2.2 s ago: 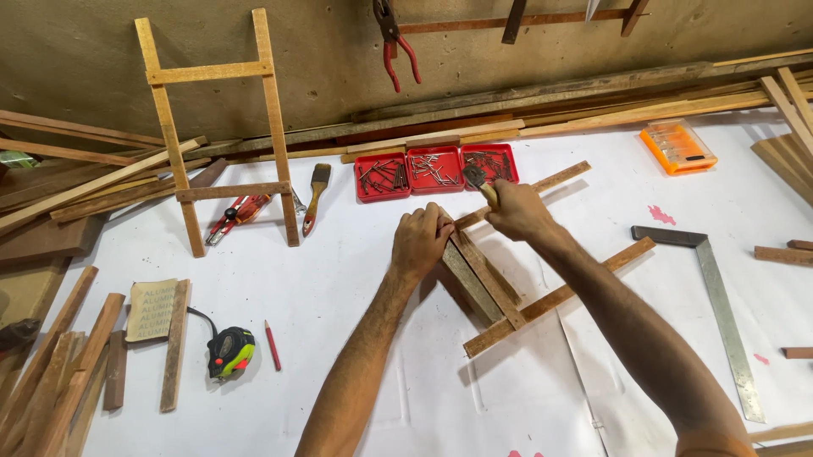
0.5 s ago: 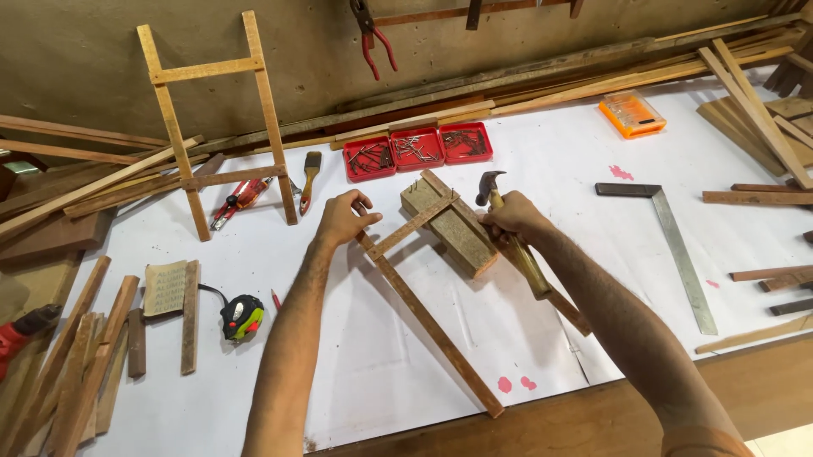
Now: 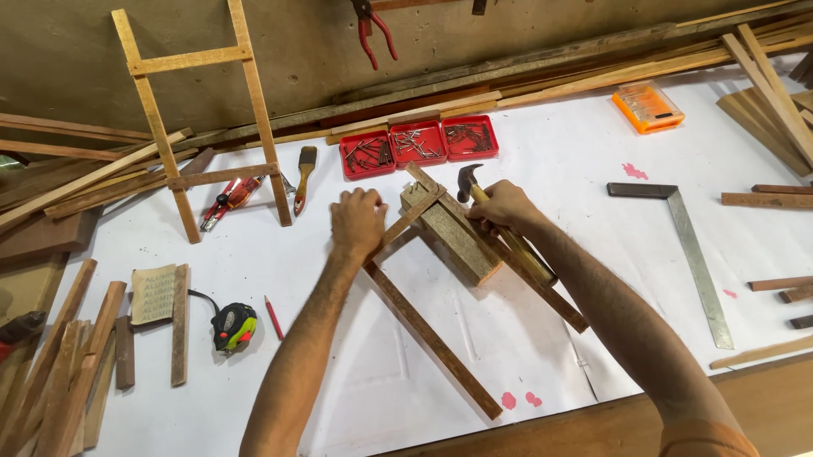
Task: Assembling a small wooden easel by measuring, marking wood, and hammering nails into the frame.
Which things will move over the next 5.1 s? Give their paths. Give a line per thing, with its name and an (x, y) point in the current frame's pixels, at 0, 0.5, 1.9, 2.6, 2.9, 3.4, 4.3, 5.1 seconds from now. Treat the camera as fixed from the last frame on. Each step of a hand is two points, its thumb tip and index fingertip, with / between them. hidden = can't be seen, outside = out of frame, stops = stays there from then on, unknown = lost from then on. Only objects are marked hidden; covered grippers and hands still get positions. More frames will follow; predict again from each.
claw hammer: (506, 228) (505, 228) (495, 212) (495, 193) (491, 204) (491, 211) (468, 210) (340, 209)
H-shaped wooden frame with one crossbar: (413, 218) (407, 225) (401, 220) (398, 218) (398, 217) (398, 217) (389, 201) (389, 201)
left hand: (388, 213)/(378, 209) (438, 193)/(435, 184) (439, 199)/(435, 188) (440, 197)/(436, 188) (439, 199)/(435, 190) (441, 198)/(437, 189) (323, 190)/(310, 191) (283, 211)/(276, 212)
right hand: (469, 214)/(477, 214) (470, 213)/(479, 217) (462, 183)/(466, 182) (463, 168)/(466, 165) (459, 179)/(462, 183) (456, 184)/(462, 185) (424, 190)/(436, 190) (300, 195)/(314, 188)

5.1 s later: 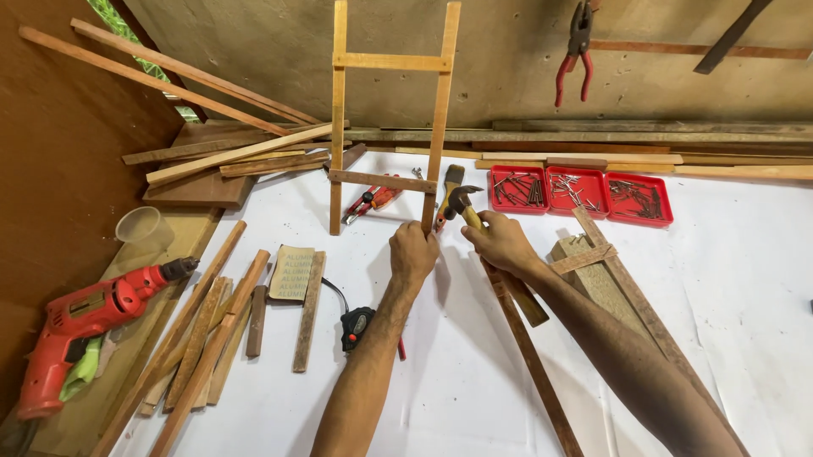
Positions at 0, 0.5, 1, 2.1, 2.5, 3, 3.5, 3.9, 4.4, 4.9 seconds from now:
claw hammer: (498, 254) (498, 252) (508, 255) (723, 346) (721, 344) (697, 327) (690, 326) (693, 324) (701, 336) (692, 344)
H-shaped wooden frame with one crossbar: (572, 264) (572, 264) (572, 264) (571, 289) (568, 288) (569, 285) (566, 285) (566, 282) (569, 283) (572, 282)
ladder-shaped wooden frame with two crossbars: (387, 122) (390, 104) (391, 99) (412, 118) stops
left hand: (432, 235)/(423, 233) (438, 209)/(428, 209) (436, 214)/(420, 197) (612, 274)/(609, 258) (618, 275)/(610, 259) (617, 276)/(614, 262) (614, 273)/(612, 261) (616, 273)/(613, 262) (618, 272)/(612, 262) (613, 270)/(593, 262)
right hand: (465, 230)/(475, 223) (466, 229)/(476, 226) (475, 231)/(482, 227) (690, 311)/(683, 301) (688, 306)/(680, 299) (670, 290)/(664, 288) (661, 292)/(658, 294) (665, 288)/(661, 286) (663, 303)/(681, 303) (656, 319)/(668, 314)

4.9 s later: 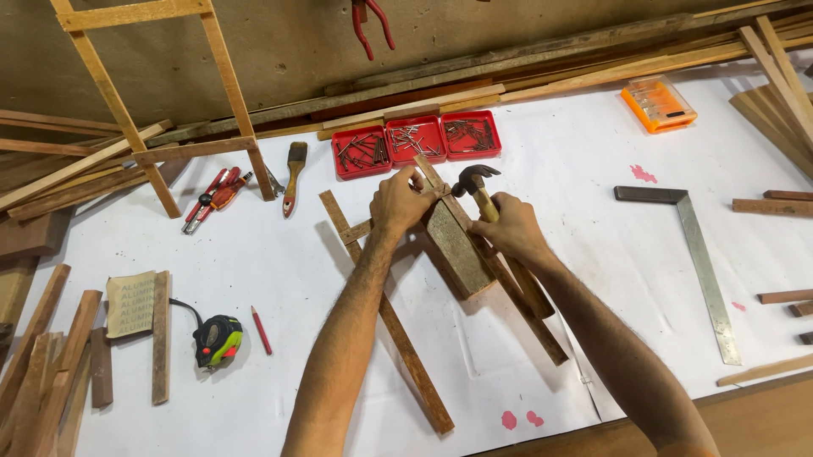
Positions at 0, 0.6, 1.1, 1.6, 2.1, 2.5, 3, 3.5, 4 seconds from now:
claw hammer: (506, 239) (509, 234) (500, 224) (497, 219) (492, 219) (511, 249) (505, 254) (498, 233) (498, 231)
left hand: (437, 193)/(421, 191) (433, 197)/(413, 206) (433, 199)/(415, 208) (434, 198)/(414, 208) (433, 198)/(415, 209) (431, 194)/(400, 186) (427, 204)/(410, 211) (411, 198)/(403, 210) (410, 198)/(404, 208)
right hand: (472, 226)/(485, 219) (472, 202)/(481, 200) (466, 189)/(464, 193) (463, 189)/(462, 188) (458, 192)/(461, 185) (468, 231)/(488, 229) (470, 230)/(477, 223) (458, 223)/(450, 202) (448, 224)/(450, 209)

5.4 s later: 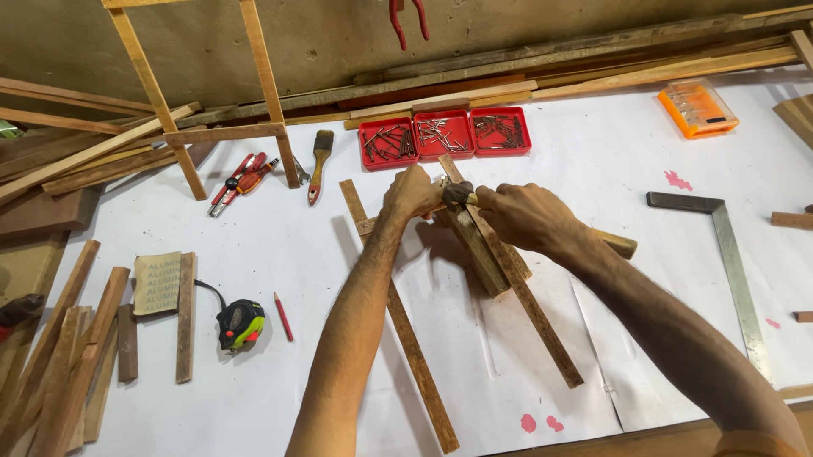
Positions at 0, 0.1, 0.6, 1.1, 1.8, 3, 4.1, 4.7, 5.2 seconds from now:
claw hammer: (533, 221) (532, 222) (522, 210) (525, 213) (525, 215) (566, 279) (536, 209) (541, 225) (543, 236)
left hand: (450, 190)/(431, 203) (459, 191)/(431, 205) (458, 200)/(431, 209) (458, 199)/(432, 209) (458, 200)/(434, 210) (472, 190)/(437, 186) (470, 195)/(440, 206) (468, 194)/(435, 205) (469, 189)/(432, 182)
right hand: (480, 211)/(487, 208) (478, 209)/(483, 208) (487, 196)/(493, 196) (487, 196)/(491, 190) (488, 198)/(493, 197) (516, 269)/(537, 259) (501, 179)/(502, 181) (501, 202)/(513, 200) (504, 221)/(518, 209)

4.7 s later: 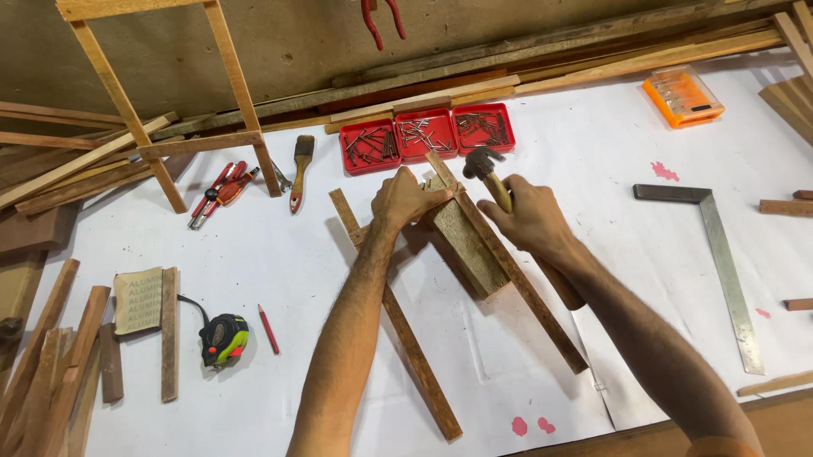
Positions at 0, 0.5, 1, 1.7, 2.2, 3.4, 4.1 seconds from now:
claw hammer: (526, 226) (529, 236) (525, 238) (509, 216) (505, 222) stops
left hand: (452, 195)/(419, 208) (452, 190)/(415, 184) (450, 189)/(413, 183) (448, 193)/(419, 206) stops
right hand: (484, 204)/(497, 201) (489, 222)/(503, 209) (487, 227)/(501, 213) (471, 193)/(474, 186) (470, 199)/(478, 202) stops

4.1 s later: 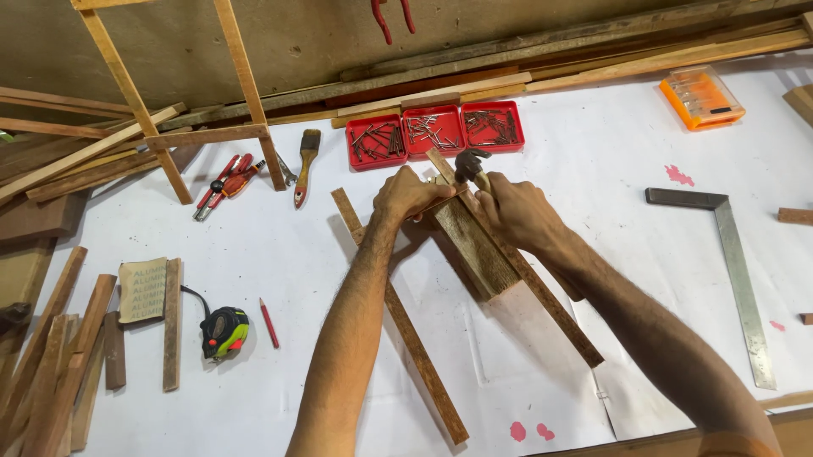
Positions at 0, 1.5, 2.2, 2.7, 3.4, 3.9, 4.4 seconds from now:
claw hammer: (518, 222) (542, 222) (540, 232) stops
H-shaped wooden frame with one crossbar: (408, 212) (410, 214) (412, 208) (400, 214) (285, 231) (269, 221) (259, 227)
left hand: (454, 191)/(428, 206) (454, 194)/(421, 195) (411, 228)/(378, 201) (382, 241)/(365, 232) (271, 291)/(235, 265) (272, 299)/(259, 289) (202, 309)/(185, 297)
right hand: (481, 194)/(487, 197) (511, 200)/(518, 187) (523, 218)/(531, 206) (527, 274)/(534, 245) (401, 276)/(413, 248) (379, 262)/(390, 246) (292, 297)/(292, 276)

